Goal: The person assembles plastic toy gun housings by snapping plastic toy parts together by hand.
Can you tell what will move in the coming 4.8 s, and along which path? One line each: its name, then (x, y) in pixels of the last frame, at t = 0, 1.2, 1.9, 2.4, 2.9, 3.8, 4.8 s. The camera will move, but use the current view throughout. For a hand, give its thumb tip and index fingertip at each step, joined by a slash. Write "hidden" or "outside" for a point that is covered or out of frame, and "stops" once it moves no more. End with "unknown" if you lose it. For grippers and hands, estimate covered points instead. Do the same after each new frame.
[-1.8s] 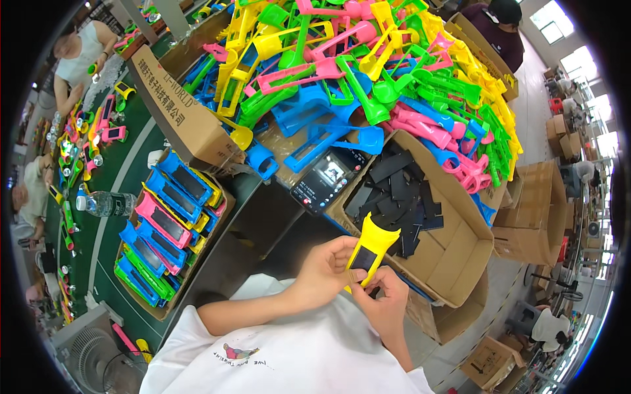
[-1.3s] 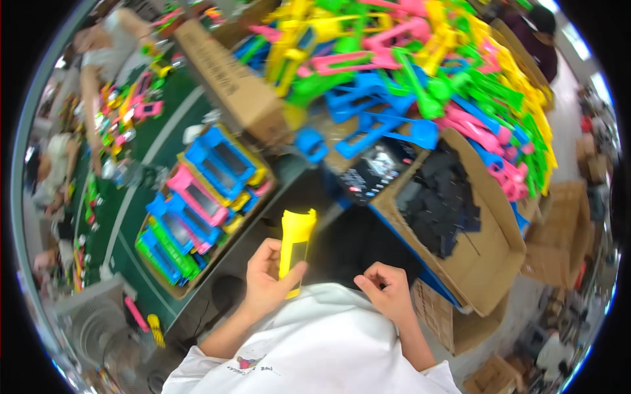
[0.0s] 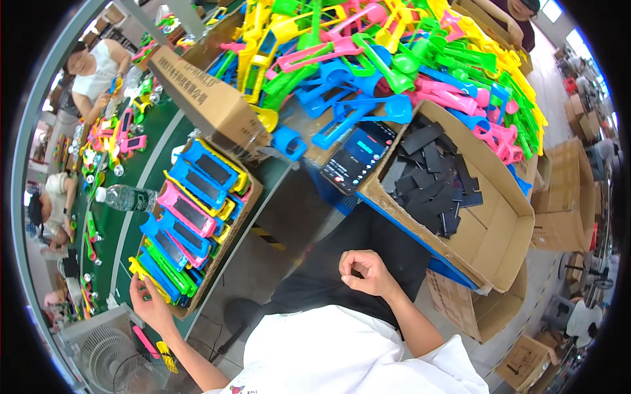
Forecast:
yellow plastic housing: hidden hidden (536, 125) (532, 69) (345, 251) (349, 228) (350, 242)
black rectangular panel: hidden hidden hidden (477, 232) (411, 272) (355, 242) (345, 253)
left hand: (146, 280)/(138, 274) (529, 130)/(534, 125) (526, 117)/(527, 114) (516, 67)/(512, 49) (336, 257)/(332, 228) (346, 237)/(351, 214) (344, 245)/(351, 229)
right hand: (345, 281)/(348, 276) (425, 180)/(429, 160) (446, 167)/(446, 158) (495, 200)/(482, 202) (431, 245)/(414, 241) (358, 244)/(362, 237) (341, 248)/(359, 230)

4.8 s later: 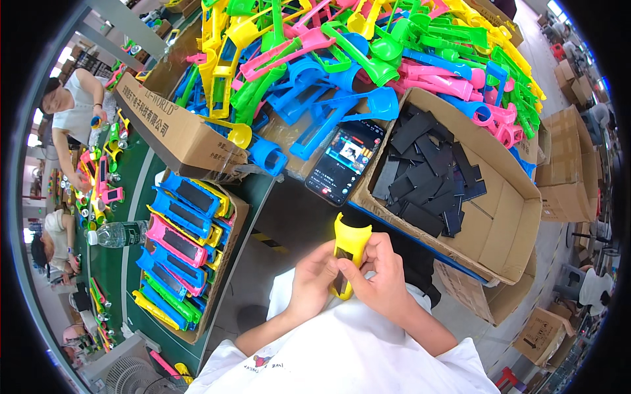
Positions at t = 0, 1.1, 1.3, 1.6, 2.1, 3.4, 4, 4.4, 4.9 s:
yellow plastic housing: (347, 256) (321, 249) (302, 248) (294, 249) (298, 256) (199, 250) (179, 202) (192, 194) (190, 192)
black rectangular panel: (342, 269) (320, 263) (301, 259) (296, 263) (301, 269) (206, 258) hidden hidden hidden
left hand: (341, 260)/(347, 240) (325, 269)/(318, 245) (310, 264)/(297, 238) (298, 259)/(293, 236) (298, 256)/(298, 241) (195, 237)/(183, 217) (176, 179)/(167, 167) (185, 175)/(180, 168) (188, 170)/(179, 170)
right hand: (337, 266)/(355, 243) (325, 288)/(341, 279) (316, 281)/(330, 269) (307, 286)/(315, 267) (310, 279)/(311, 250) (343, 245)/(332, 257) (358, 259)/(356, 273) (349, 277)/(363, 278) (390, 290)/(402, 285)

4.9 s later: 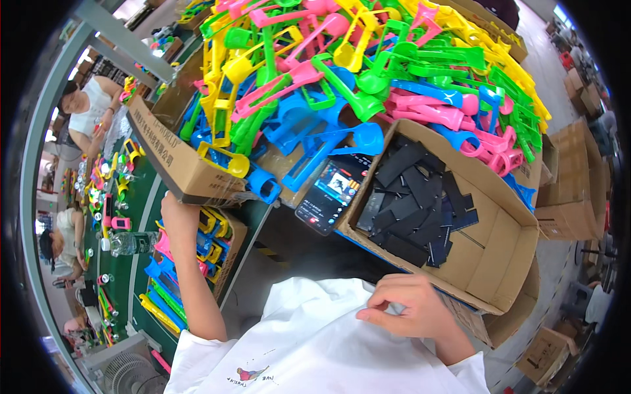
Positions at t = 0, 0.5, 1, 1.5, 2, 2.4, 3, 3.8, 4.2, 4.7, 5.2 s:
pink plastic housing: hidden (500, 151) (500, 151) (503, 136) (523, 144) (402, 270) (374, 306) (353, 291) (348, 289) (343, 305) (341, 302)
black rectangular panel: hidden (422, 188) (456, 212) (490, 259) (503, 270) (493, 289) (434, 289) (392, 303) (380, 308) (369, 319) (367, 316)
left hand: (194, 193)/(186, 191) (216, 217)/(212, 212) (368, 183)/(367, 168) (509, 169)/(509, 164) (526, 152)/(530, 134) (397, 273)/(417, 197) (371, 309)/(385, 294) (342, 287)/(359, 270) (339, 285)/(354, 271) (335, 300)/(349, 289) (333, 297)/(347, 287)
right hand: (362, 316)/(375, 313) (419, 199)/(431, 183) (470, 216)/(467, 205) (495, 268)/(505, 257) (515, 267)/(515, 257) (506, 288)/(512, 274) (432, 285)/(454, 268) (393, 295)/(399, 281) (380, 299)/(392, 286) (369, 312)/(379, 301) (365, 309)/(375, 299)

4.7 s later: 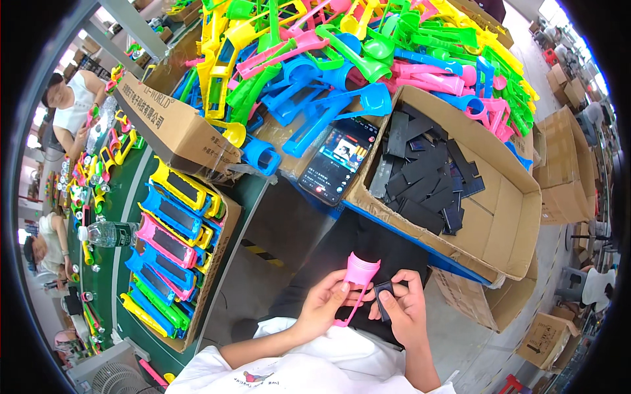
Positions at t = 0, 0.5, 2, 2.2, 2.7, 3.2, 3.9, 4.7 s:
pink plastic housing: (355, 288) (352, 285) (353, 267) (354, 269) (353, 269) (355, 274) (354, 272) (329, 274)
black rectangular panel: (385, 301) (381, 299) (354, 280) (354, 281) (354, 281) (348, 285) (348, 284) (322, 286)
left hand: (345, 283)/(357, 271) (342, 281)/(355, 269) (349, 272)/(353, 252) (350, 272)/(353, 252) (349, 274)/(354, 255) (346, 275)/(354, 260) (344, 277)/(344, 263) (337, 289)/(329, 268)
right hand: (384, 293)/(393, 281) (379, 291)/(389, 279) (356, 277)/(361, 275) (357, 278)/(362, 276) (357, 277)/(361, 276) (350, 282)/(362, 258) (353, 275)/(366, 261) (333, 300)/(342, 293)

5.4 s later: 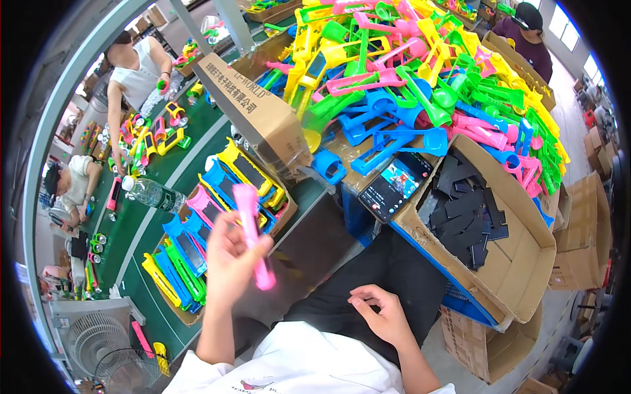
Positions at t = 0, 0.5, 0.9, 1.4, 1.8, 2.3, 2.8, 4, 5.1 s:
pink plastic housing: (254, 236) (237, 169) (234, 171) (237, 166) stops
green plastic housing: hidden hidden hidden hidden hidden hidden (560, 139) (499, 239) (489, 256)
black rectangular panel: hidden hidden hidden hidden (465, 197) (512, 262) (517, 271) (490, 264) (474, 268)
left hand: (268, 239)/(248, 217) (237, 151)/(232, 148) (236, 154)/(224, 146) (349, 160)/(341, 156) (469, 155)/(469, 142) (552, 161)/(556, 153) (554, 142)/(552, 133) (489, 262)/(495, 239) (476, 263)/(481, 236)
right hand: (354, 301)/(352, 294) (378, 326)/(382, 310) (461, 256)/(469, 236) (445, 198)/(446, 185) (466, 205)/(469, 191) (515, 261)/(517, 257) (527, 268)/(524, 263) (498, 259)/(499, 263) (482, 264)/(494, 258)

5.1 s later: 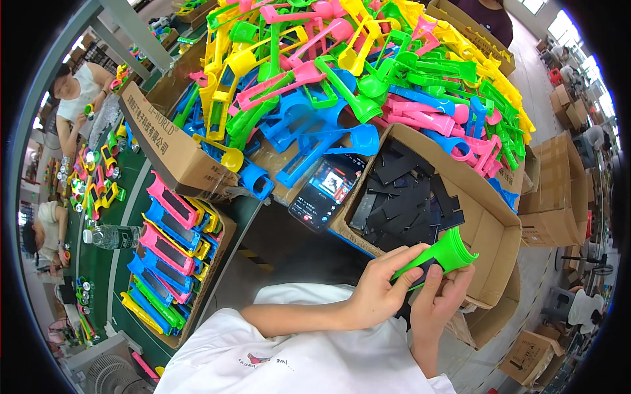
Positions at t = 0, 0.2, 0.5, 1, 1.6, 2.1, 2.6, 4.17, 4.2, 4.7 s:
green plastic housing: (437, 260) (437, 265) (413, 249) (332, 268) (176, 254) (157, 219) (162, 214) (176, 212) stops
black rectangular panel: (421, 273) (426, 277) (405, 267) (335, 282) (192, 265) hidden hidden hidden hidden hidden
left hand: (421, 270)/(427, 240) (421, 281)/(429, 251) (397, 273)/(403, 236) (340, 299)/(337, 263) (191, 260)/(179, 252) (158, 215)/(137, 209) (165, 213)/(151, 198) (396, 142)/(399, 129) (416, 142)/(420, 129) (508, 87)/(514, 80)
right hand: (430, 269)/(445, 258) (439, 272)/(457, 253) (393, 297)/(406, 277) (337, 306)/(352, 298) (325, 306)/(338, 298) (333, 311)/(350, 306) (364, 315)/(376, 309) (471, 257)/(474, 254) (474, 258)/(477, 254) (482, 257)/(486, 250)

